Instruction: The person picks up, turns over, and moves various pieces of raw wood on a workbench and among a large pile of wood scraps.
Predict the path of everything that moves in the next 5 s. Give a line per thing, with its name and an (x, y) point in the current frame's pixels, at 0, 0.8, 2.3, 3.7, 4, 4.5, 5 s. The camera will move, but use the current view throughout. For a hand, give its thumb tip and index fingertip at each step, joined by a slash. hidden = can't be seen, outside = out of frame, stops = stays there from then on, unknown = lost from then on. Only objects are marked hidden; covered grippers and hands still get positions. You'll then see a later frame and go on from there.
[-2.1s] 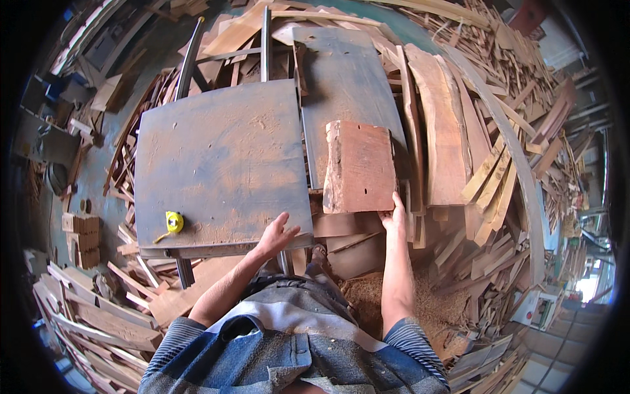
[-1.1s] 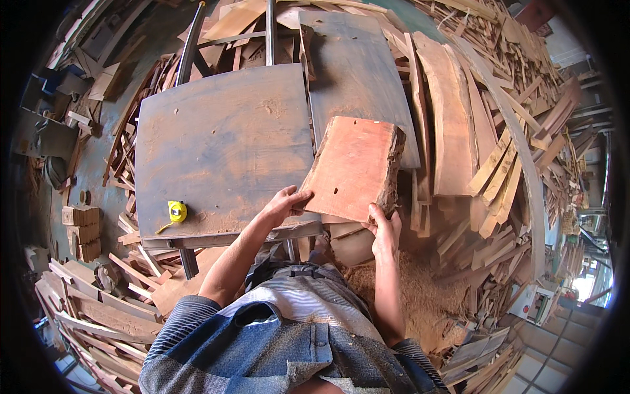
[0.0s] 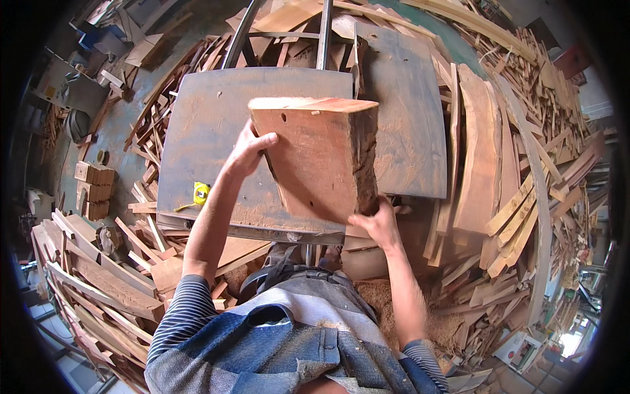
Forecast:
short reddish wood slab: (317, 160) (322, 201) (383, 160) (343, 183) (325, 197) (317, 199) (318, 198)
left hand: (274, 138)/(273, 114) (280, 228)/(273, 218) (308, 204)/(301, 185) (329, 145)/(324, 133) (306, 158)/(301, 147) (297, 161)/(292, 149) (291, 180)/(282, 167)
right hand: (352, 218)/(360, 199) (397, 235)/(371, 235) (400, 177)/(420, 164) (376, 227)/(374, 227) (355, 242)/(352, 243) (352, 243)/(350, 240) (356, 243)/(355, 248)

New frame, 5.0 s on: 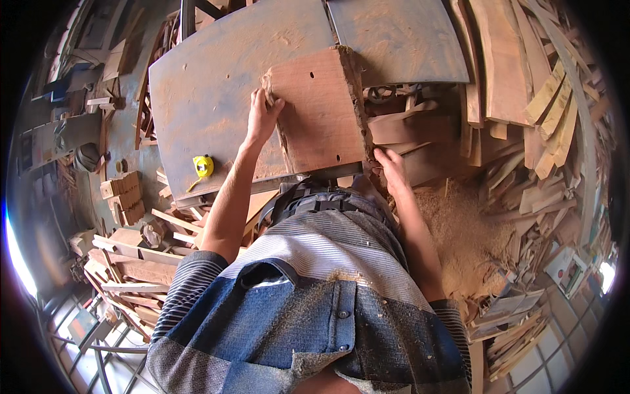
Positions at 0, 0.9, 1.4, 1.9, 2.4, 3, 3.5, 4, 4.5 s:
short reddish wood slab: (317, 110) (314, 93) (317, 82) (315, 102) (314, 102) (315, 104) (314, 101) (312, 98) (305, 72)
sliding metal saw table: (242, 95) (242, 95) (242, 95) (242, 95) (242, 95) (242, 95) (242, 95) (240, 85) (235, 68)
left hand: (281, 102)/(268, 92) (259, 134)/(258, 126) (317, 137)/(317, 128) (250, 137)/(237, 128) (290, 69)/(274, 53) (291, 74)/(277, 57) (294, 136)/(272, 110) (306, 167)/(295, 136) (300, 137)/(288, 102)
right hand: (375, 149)/(375, 156) (373, 103)/(375, 103) (373, 86)/(369, 95) (361, 138)/(364, 140) (362, 139)/(363, 138) (391, 143)/(394, 142) (327, 159)/(322, 151) (317, 157)/(310, 140) (323, 120)/(330, 97)

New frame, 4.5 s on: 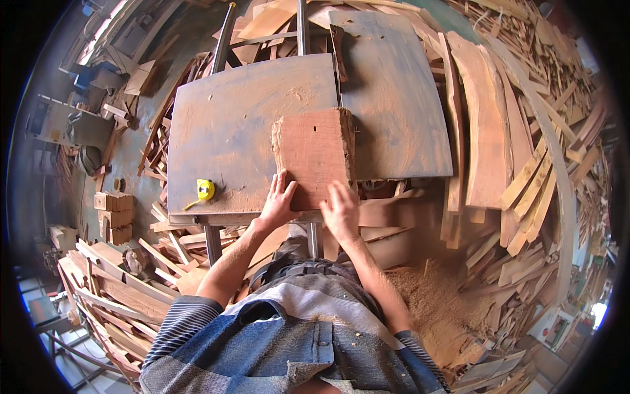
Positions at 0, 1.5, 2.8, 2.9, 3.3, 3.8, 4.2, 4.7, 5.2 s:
short reddish wood slab: (314, 158) (317, 141) (316, 140) (318, 140) (316, 133) (315, 122) (313, 113) (313, 99) (313, 84)
sliding metal saw table: (254, 136) (256, 125) (251, 125) (253, 123) (253, 114) (256, 103) (257, 94) (258, 83) (256, 72)
left hand: (299, 214)/(294, 181) (304, 193)/(300, 162) (302, 194)/(298, 163) (304, 192)/(303, 161) (303, 181)/(303, 155) (302, 165)/(301, 144) (300, 155)/(300, 135) (301, 139)/(301, 118) (303, 119)/(301, 100)
right hand: (322, 204)/(332, 185) (356, 181)/(355, 184) (334, 193)/(340, 177) (321, 189)/(317, 173) (316, 175)/(316, 159) (314, 163)/(314, 147) (311, 153)/(312, 137) (311, 135)/(312, 121) (313, 117)/(313, 104)

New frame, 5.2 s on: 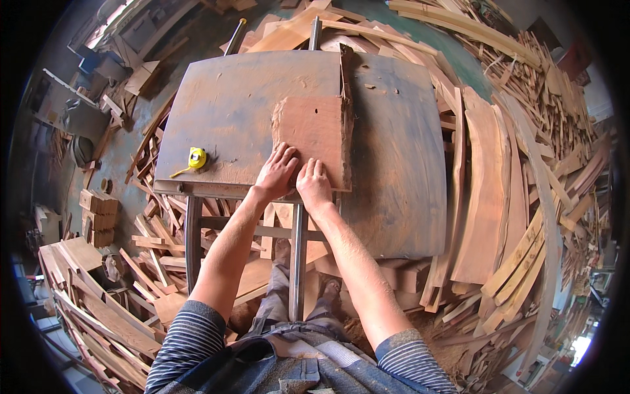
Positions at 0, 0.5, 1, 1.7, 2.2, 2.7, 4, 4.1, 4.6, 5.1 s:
short reddish wood slab: (312, 141) (314, 127) (314, 117) (315, 102) (313, 108) (310, 164) (282, 245) (286, 242) (366, 298) (372, 378)
sliding metal saw table: (252, 118) (253, 108) (256, 102) (257, 91) (253, 95) (248, 137) (247, 201) stops
left hand: (296, 181)/(297, 160) (296, 168)/(300, 143) (297, 158)/(301, 133) (298, 142)/(304, 116) (291, 156)/(287, 134) (285, 222)/(281, 198) (254, 270)/(266, 263) (254, 266)/(264, 261) (315, 319)/(317, 309) (319, 331)/(321, 319)
right hand: (307, 178)/(309, 163) (311, 161)/(312, 147) (312, 150)/(314, 136) (313, 132)/(316, 119) (314, 141)/(317, 129) (310, 207)/(312, 192) (289, 307)/(306, 287) (293, 294)/(304, 280) (367, 341)/(373, 329) (359, 383)/(360, 387)

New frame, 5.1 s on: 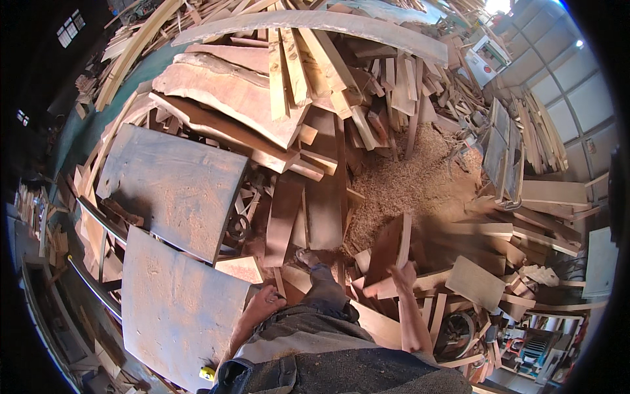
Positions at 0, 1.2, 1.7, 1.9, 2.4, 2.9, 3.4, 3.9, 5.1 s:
long grey wooden plank: (320, 22) (320, 22) (320, 22) (320, 22) (284, 24) (309, 40) (251, 108) (243, 136) (218, 128)
left hand: (284, 301)/(277, 294) (273, 308)/(269, 303) (299, 310)/(290, 309) (310, 307)/(303, 307) (309, 317)/(300, 319) (319, 236)/(308, 232) (269, 202)/(274, 197) (255, 240)/(258, 231) (259, 211)/(256, 215)
right hand: (389, 268)/(400, 265) (357, 124)/(360, 119) (420, 86)/(418, 82) (450, 71)/(448, 69) (434, 66)/(438, 61) (416, 110)/(409, 101) (283, 219)/(280, 205) (319, 219)/(310, 215) (261, 250)/(263, 232)

